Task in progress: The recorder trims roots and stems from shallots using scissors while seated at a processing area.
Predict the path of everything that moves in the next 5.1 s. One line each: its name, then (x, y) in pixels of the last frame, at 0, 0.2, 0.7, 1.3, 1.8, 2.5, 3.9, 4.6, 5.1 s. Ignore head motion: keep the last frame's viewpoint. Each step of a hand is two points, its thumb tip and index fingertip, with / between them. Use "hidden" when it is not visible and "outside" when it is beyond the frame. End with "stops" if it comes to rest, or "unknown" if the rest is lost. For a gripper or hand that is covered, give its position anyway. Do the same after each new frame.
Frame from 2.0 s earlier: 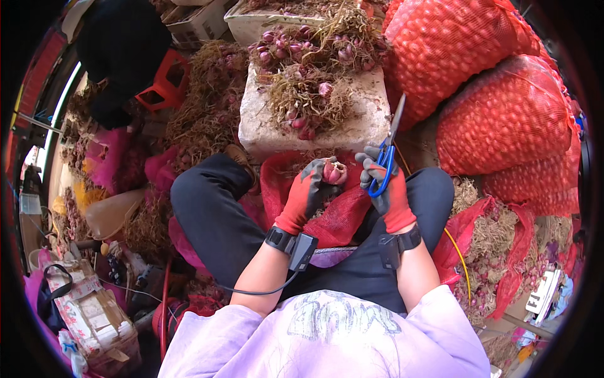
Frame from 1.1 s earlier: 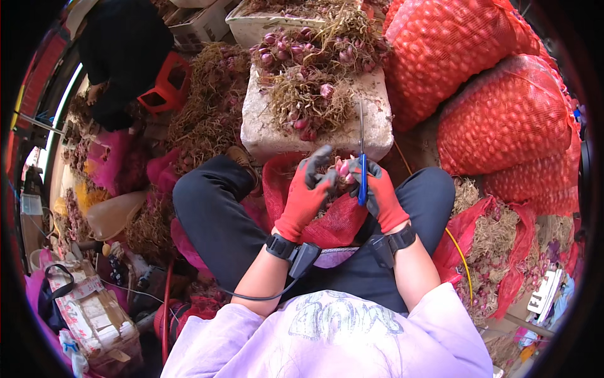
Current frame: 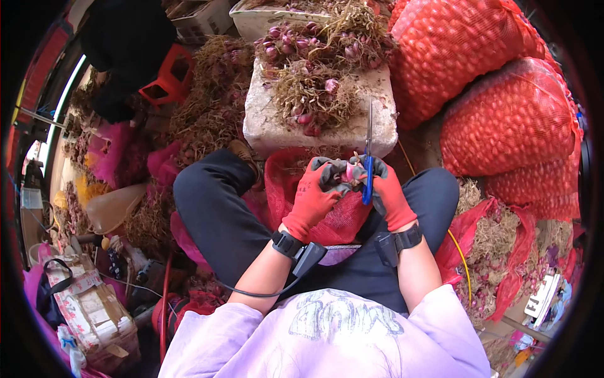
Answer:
blue-handled scissors: (368, 156) (370, 156) (367, 158) (379, 148) (371, 154) (371, 155) (360, 153) (374, 151) (389, 145)
pink shallot cluster: (351, 172) (351, 174) (348, 172) (346, 164) (348, 171) (349, 166) (344, 164) (351, 164) (357, 158)
left hand: (345, 188)/(343, 167) (345, 188)/(344, 172) (338, 186)/(338, 172) (340, 173)/(344, 164) (341, 172)/(342, 166) (346, 188)/(350, 170) (340, 180)/(338, 165) (340, 178)/(340, 158) (338, 191)/(333, 183)
right hand: (359, 173)/(354, 158) (363, 172)/(355, 162) (359, 176)/(354, 162) (364, 170)/(361, 153) (355, 168)/(355, 161) (354, 159)/(351, 156) (348, 164)/(352, 155) (356, 160)/(356, 154) (367, 154)/(363, 154)

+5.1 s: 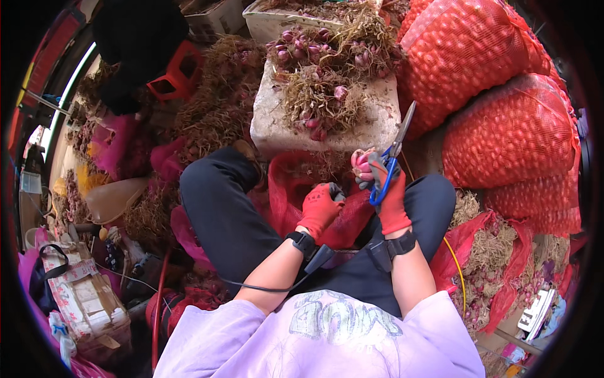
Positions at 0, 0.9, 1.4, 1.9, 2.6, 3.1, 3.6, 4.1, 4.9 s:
blue-handled scissors: (394, 153) (385, 158) (384, 156) (374, 160) (396, 133) (372, 131) (317, 131) (342, 137) (370, 156)
pink shallot cluster: (362, 164) (360, 173) (177, 170) hidden hidden hidden hidden hidden hidden
shallot with dry roots and stem: (341, 93) (341, 93) (341, 93) (341, 93) (310, 68) (291, 53) (269, 80) (306, 123) (337, 186)
left hand: (341, 196)/(336, 188) (352, 169)/(353, 158) (186, 177)/(171, 166) (252, 254)/(253, 248) (338, 93)/(337, 81) (298, 72)/(303, 64) (268, 79)/(275, 80) (291, 114)/(305, 117) (343, 199)/(344, 200)
right hand: (372, 161)/(368, 160) (378, 161)/(367, 167) (374, 164)/(370, 159) (365, 170)/(362, 168) (384, 137)/(383, 138) (367, 134)/(365, 146) (313, 129)/(306, 157) (341, 142)/(329, 157) (351, 175)/(354, 169)

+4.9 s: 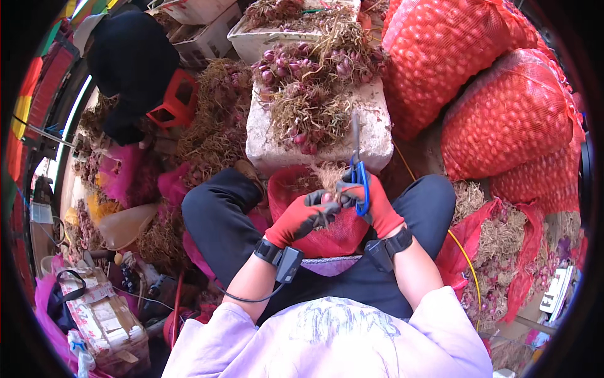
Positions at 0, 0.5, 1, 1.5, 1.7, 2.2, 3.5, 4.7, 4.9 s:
blue-handled scissors: (358, 163) (360, 161) (359, 212) (354, 209) (354, 209) (352, 210) (349, 211) (350, 209) (352, 174)
shallot with dry roots and stem: (328, 197) (327, 195) (319, 186) (326, 196) (327, 195) (322, 197) (317, 193) (313, 189) (326, 199)
left hand: (335, 208)/(338, 209) (318, 185)/(332, 197) (305, 178)/(322, 183) (323, 192)/(330, 199) (320, 188)/(329, 195) (310, 184)/(325, 196) (315, 196)/(318, 184) (312, 197)/(315, 177) (318, 210)/(326, 184)
right hand: (341, 185)/(344, 179) (348, 178)/(347, 177) (349, 241)/(365, 216) (343, 224)/(364, 212) (347, 224)/(361, 218) (359, 214)/(350, 240) (341, 230)/(359, 214) (346, 222)/(358, 216) (343, 189)/(341, 192)

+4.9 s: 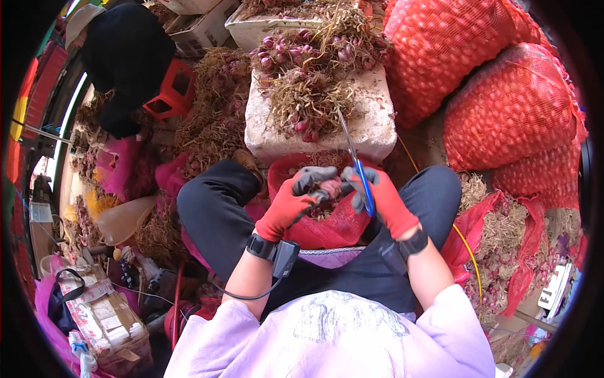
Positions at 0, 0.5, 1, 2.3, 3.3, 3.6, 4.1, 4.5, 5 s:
blue-handled scissors: (357, 163) (351, 157) (339, 164) (362, 150) (344, 159) (358, 151) (349, 160) (346, 154) (356, 159)
shallot with dry roots and stem: (329, 188) (331, 180) (322, 181) (340, 172) (332, 172) (343, 169) (333, 176) (333, 177) (341, 180)
left hand: (321, 200)/(330, 173) (335, 185)/(331, 168) (314, 167)/(319, 162) (323, 174)/(328, 172) (324, 178)/(327, 183) (326, 176)/(332, 181) (330, 182)/(328, 172) (330, 178)/(331, 178) (332, 177)/(338, 178)
right hand: (347, 178)/(344, 181) (341, 175)/(337, 169) (329, 185)/(327, 174) (350, 168)/(344, 161) (338, 175)/(338, 162) (351, 165)/(347, 168) (339, 178)/(337, 170) (336, 179)/(339, 164) (346, 173)/(346, 167)

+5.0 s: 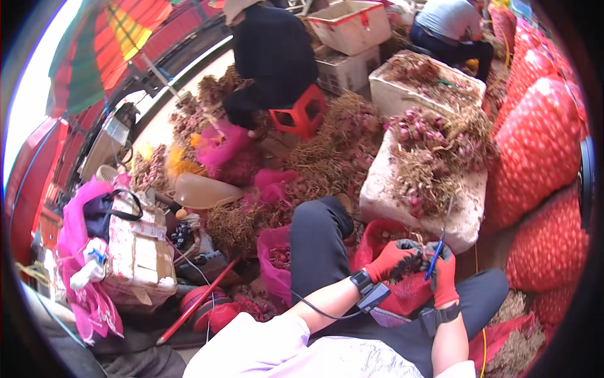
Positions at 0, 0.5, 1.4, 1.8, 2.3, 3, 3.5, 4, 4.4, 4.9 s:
blue-handled scissors: (440, 242) (416, 240) (424, 242) (431, 233) (424, 240) (454, 232) (438, 240) (444, 243) (441, 241) (450, 241)
shallot with dry roots and stem: (422, 255) (407, 254) (415, 254) (415, 249) (417, 253) (434, 247) (424, 254) (425, 257) (426, 248) (428, 250)
left hand: (417, 250)/(420, 252) (403, 262)/(405, 258) (411, 256)/(408, 260) (409, 248)/(411, 255) (412, 255)/(412, 259) (406, 264)/(407, 251) (412, 265)/(420, 250) (414, 272)/(419, 259) (420, 252)/(418, 262) (418, 266)/(421, 264)
right hand: (428, 251)/(429, 246) (410, 258)/(417, 249) (414, 260)/(417, 253) (418, 247)/(417, 245) (417, 255)/(420, 252) (447, 239)/(436, 239) (430, 246)/(423, 247) (430, 249)/(424, 252) (429, 247)/(429, 244) (438, 246)/(427, 249)

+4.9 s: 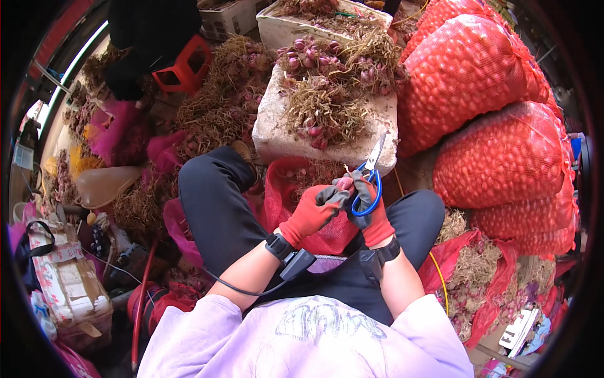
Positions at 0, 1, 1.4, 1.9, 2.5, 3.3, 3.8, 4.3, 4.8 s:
blue-handled scissors: (369, 171) (357, 172) (369, 165) (365, 164) (363, 165) (352, 169) (343, 171) (331, 186) (356, 168)
shallot with dry roots and stem: (345, 184) (340, 194) (347, 190) (347, 190) (342, 182) (334, 180) (328, 171) (293, 150) (299, 156)
left hand: (339, 204)/(342, 200) (329, 204)/(332, 191) (337, 191)/(343, 190) (338, 190)/(345, 182) (335, 193)/(335, 179) (333, 182)/(339, 180) (324, 174)/(331, 172) (286, 152)/(294, 148) (297, 160)/(295, 148)
right hand: (356, 178)/(344, 183) (344, 183)/(342, 187) (354, 179)/(354, 180) (350, 175)/(352, 175) (343, 182)/(347, 173) (341, 186)/(343, 178) (336, 188)/(347, 175) (334, 203)/(341, 190) (348, 187)/(349, 188)

